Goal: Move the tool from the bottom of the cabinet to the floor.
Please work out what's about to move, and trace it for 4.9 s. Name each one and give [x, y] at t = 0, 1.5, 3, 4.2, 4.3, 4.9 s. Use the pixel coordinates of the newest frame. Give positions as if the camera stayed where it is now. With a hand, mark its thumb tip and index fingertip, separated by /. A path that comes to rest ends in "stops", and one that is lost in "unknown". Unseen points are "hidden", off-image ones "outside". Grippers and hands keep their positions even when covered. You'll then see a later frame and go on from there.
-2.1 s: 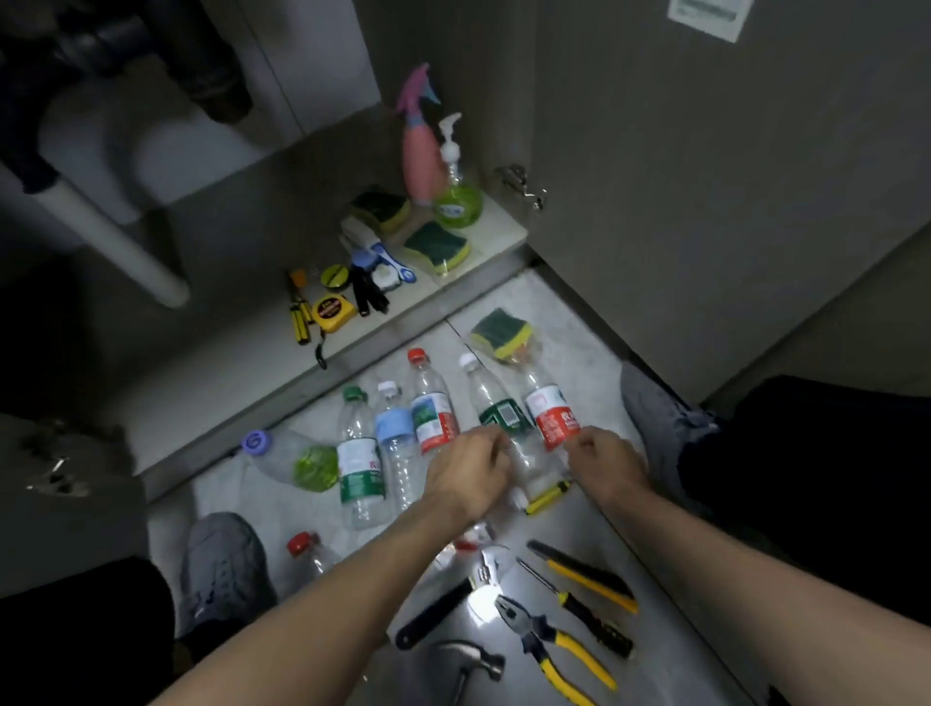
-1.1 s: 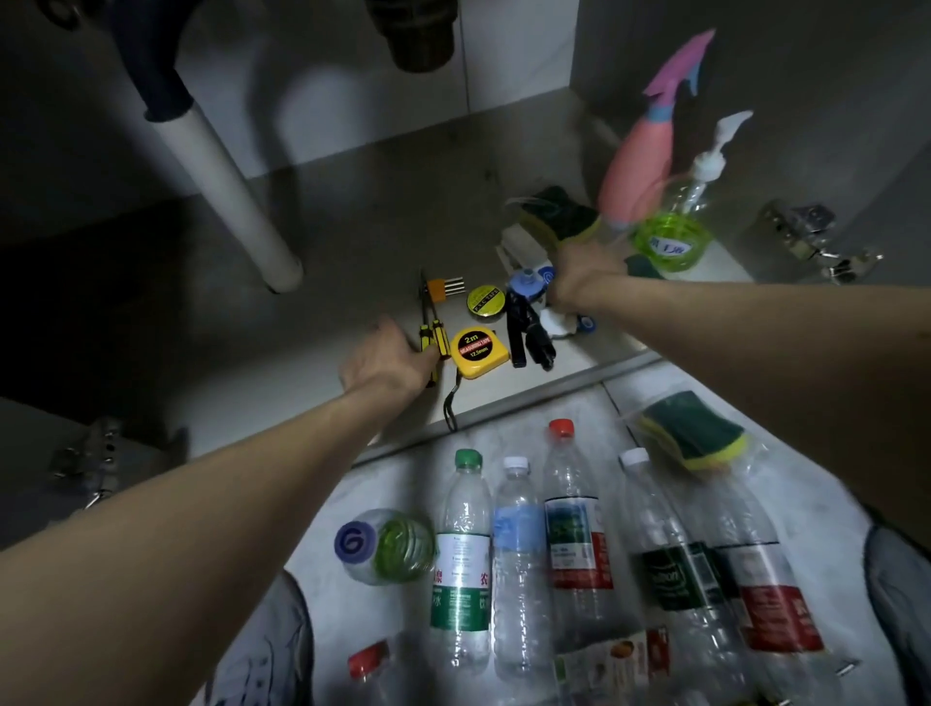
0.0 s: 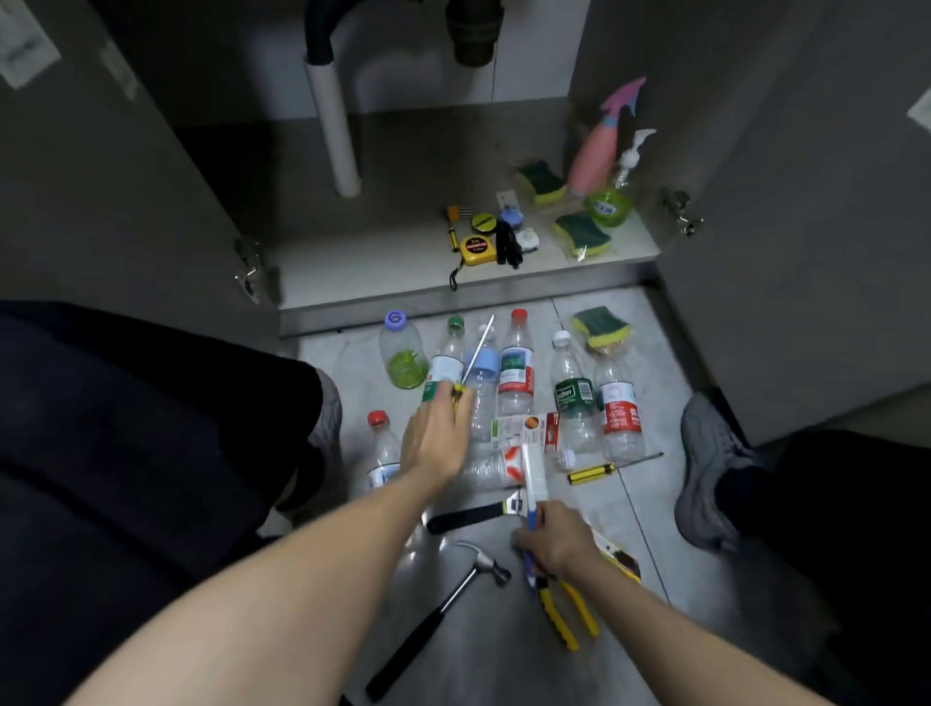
long yellow-black screwdriver: [468, 371] [418, 460] stops
small yellow-black screwdriver: [452, 237] [452, 237] [497, 222] [478, 427] [474, 421] [455, 407]
blue and white scrub brush: [531, 502] [514, 607] stops
yellow tape measure: [477, 249] [477, 249] [588, 279] [639, 485] [646, 449] [630, 380]
left hand: [471, 386]/[463, 403] [449, 238]/[441, 243] [488, 235]/[487, 248] [477, 442]/[471, 452] [475, 434]/[471, 442] [458, 414]/[461, 424]
right hand: [515, 537]/[531, 536] [516, 260]/[515, 268] [565, 284]/[586, 268] [647, 475]/[647, 495] [658, 438]/[656, 461] [640, 384]/[644, 385]

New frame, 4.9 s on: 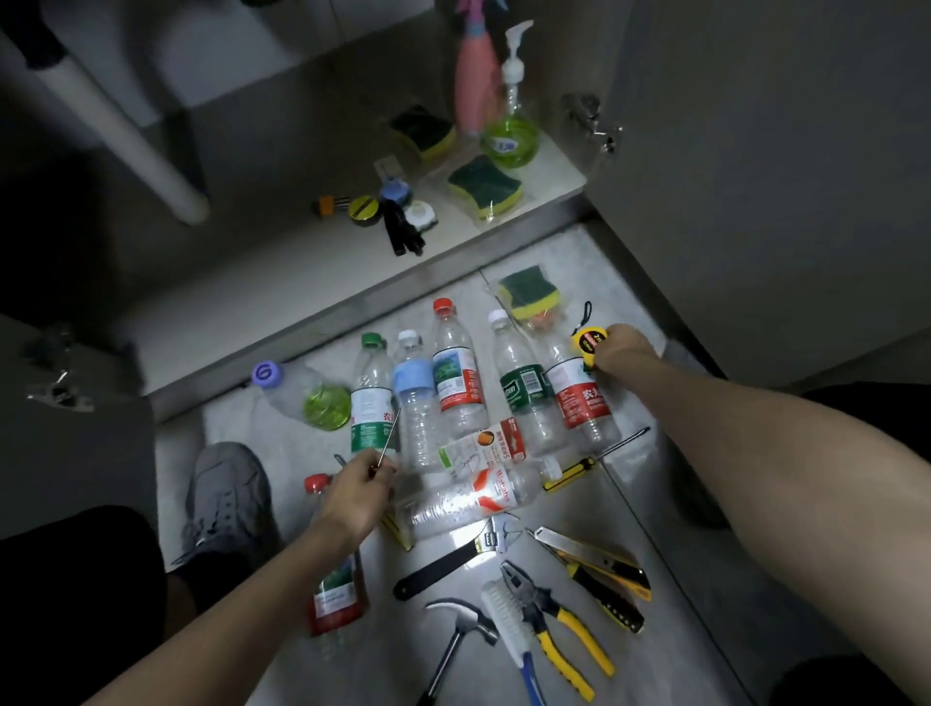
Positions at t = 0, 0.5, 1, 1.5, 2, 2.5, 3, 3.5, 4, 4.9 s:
small yellow-black screwdriver: [383, 454] [291, 472] [293, 434] [290, 445] stops
black folding tool: [409, 230] [409, 230] [409, 230] [394, 217] [427, 242] [476, 344] stops
round yellow-topped tape roll: [364, 210] [364, 210] [364, 210] [364, 210] [373, 210] [364, 216] [415, 323] stops
slim black tester pen: [394, 230] [394, 230] [394, 230] [394, 230] [394, 230] [394, 230] [394, 230] [384, 215] [298, 207] [274, 494]
small white tape spool: [420, 215] [420, 215] [420, 215] [420, 215] [420, 215] [420, 215] [420, 215] [422, 218] [414, 252] [371, 361]
left hand: [387, 463]/[393, 475] [311, 485]/[312, 491] [284, 456]/[293, 449] [239, 298]/[247, 290] [369, 219]/[365, 181] [372, 212]/[365, 200] [391, 252]/[383, 268] [390, 224]/[380, 233] [288, 224]/[300, 232] [276, 524]/[270, 516]
right hand: [601, 349]/[608, 346] [520, 284]/[505, 267] [415, 247]/[405, 234] [396, 254]/[400, 231] [414, 267]/[429, 232] [468, 299]/[477, 291] [424, 196]/[408, 173] [418, 226]/[416, 196] [398, 265]/[413, 244] [362, 382]/[359, 359]

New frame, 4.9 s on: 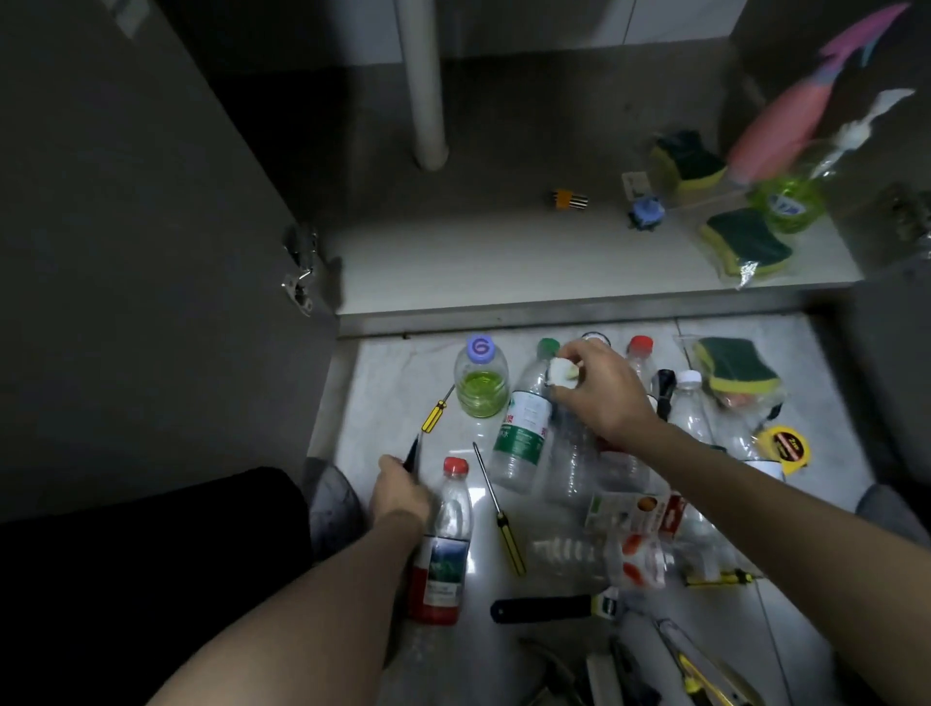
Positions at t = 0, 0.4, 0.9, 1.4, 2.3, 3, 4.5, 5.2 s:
slim black tester pen: [412, 456] [421, 456] [406, 481] stops
small white tape spool: [563, 373] [510, 350] [519, 368] stops
hex key set in orange holder: [566, 199] [566, 199] [566, 199] [571, 200] [616, 264] [538, 482] hidden [546, 513]
small blue tape spool: [647, 211] [647, 211] [647, 211] [660, 246] [686, 316] [668, 445] [664, 476] [664, 476]
wrapped green-yellow sponge: [689, 160] [689, 160] [689, 160] [689, 160] [689, 160] [689, 160] [677, 155] [688, 343]
wrapped green-yellow sponge: [746, 242] [746, 242] [746, 242] [746, 242] [746, 242] [746, 242] [727, 241] [796, 363]
left hand: [407, 486]/[402, 475] [403, 466]/[393, 468] [405, 296]/[404, 305] [576, 215]/[569, 194] [637, 244]/[633, 237] [546, 507]/[551, 480] [730, 183]/[687, 186] [732, 385]/[718, 382]
right hand: [550, 390]/[556, 367] [513, 359]/[511, 333] [548, 315]/[540, 323] [633, 219]/[633, 195] [672, 315]/[688, 309] [671, 449]/[666, 421] [726, 268]/[754, 238] [790, 376]/[827, 362]

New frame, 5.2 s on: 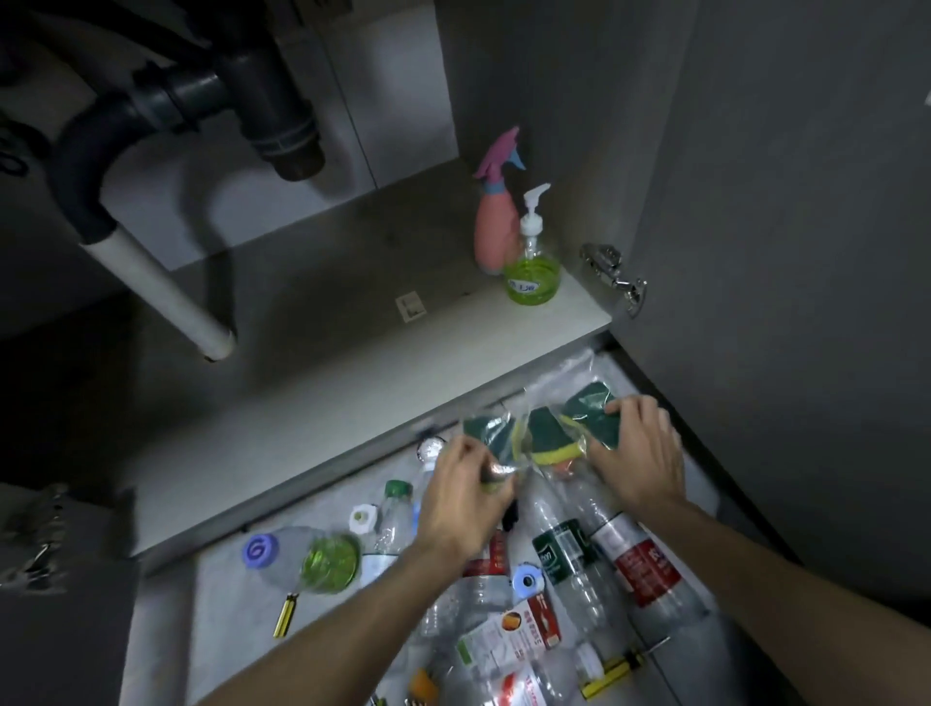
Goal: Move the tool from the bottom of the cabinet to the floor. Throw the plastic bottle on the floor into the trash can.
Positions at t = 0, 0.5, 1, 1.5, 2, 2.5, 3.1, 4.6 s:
wrapped green-yellow sponge: [490, 438] [514, 501] stops
wrapped green-yellow sponge: [595, 413] [604, 444] stops
pink spray bottle: [496, 223] [496, 223] [496, 223] [502, 242] [191, 412] [128, 586] [222, 616] [203, 635]
green soap pump bottle: [531, 275] [531, 275] [530, 278] [562, 344] [439, 442] [334, 623] outside outside
green-capped plastic bottle: [386, 550] [386, 550] [386, 550] [386, 550] [386, 550] [386, 550] [386, 550] [362, 593]
left hand: [519, 478]/[506, 481] [512, 465]/[509, 480] [459, 184]/[457, 183] [490, 170]/[499, 166] [106, 286]/[124, 307] [67, 531]/[55, 512] [173, 612]/[161, 586] outside
right hand: [582, 436]/[606, 410] [577, 368]/[571, 357] [525, 215]/[518, 174] [543, 266]/[562, 264] [381, 410]/[409, 395] [229, 644]/[269, 618] outside [349, 613]/[388, 567]

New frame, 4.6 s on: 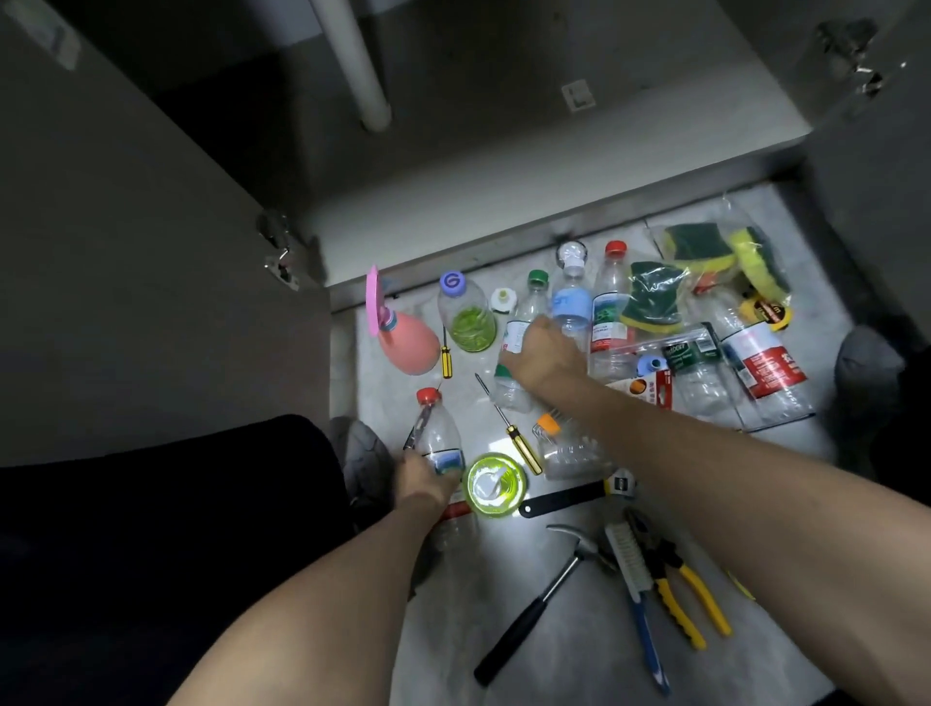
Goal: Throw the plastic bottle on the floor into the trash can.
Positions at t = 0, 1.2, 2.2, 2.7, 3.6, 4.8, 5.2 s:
red-capped bottle with picture label: [444, 470] [504, 374] hidden hidden outside stops
green-capped plastic bottle: [521, 339] [650, 255] hidden outside outside stops
clear bottle with white-orange label: [575, 451] [575, 451] hidden hidden hidden [595, 462] [646, 434]
left hand: [458, 471]/[426, 461] [527, 374]/[519, 362] unknown
right hand: [505, 354]/[536, 330] [645, 291]/[731, 248] unknown

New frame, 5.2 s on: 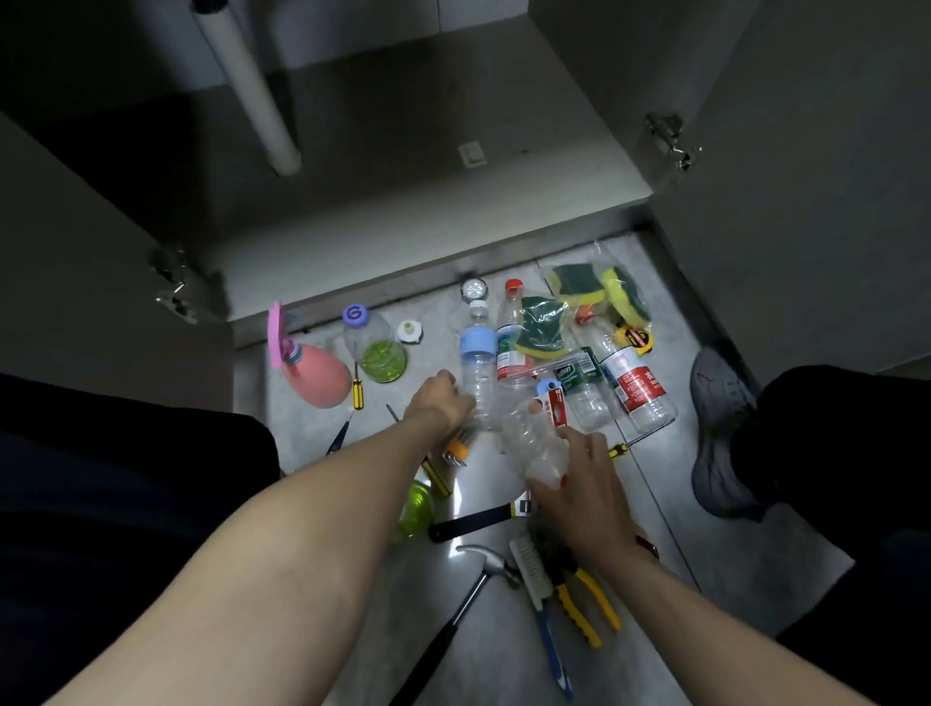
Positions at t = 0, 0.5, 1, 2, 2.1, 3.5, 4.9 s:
blue-label plastic bottle: [479, 364] [473, 368] [457, 254] outside outside hidden hidden
clear bottle with white-orange label: [538, 448] [590, 448] [605, 301] hidden hidden hidden hidden
red-capped bottle with picture label: [512, 349] [512, 349] [512, 349] [512, 349] [512, 349] [512, 349] [488, 347]
left hand: [472, 396]/[456, 387] [487, 397]/[453, 387] [478, 299]/[455, 308] unknown
right hand: [532, 481]/[553, 437] [564, 439]/[597, 431] [556, 261]/[597, 241] outside outside [628, 213]/[641, 224] [604, 408]/[637, 389]

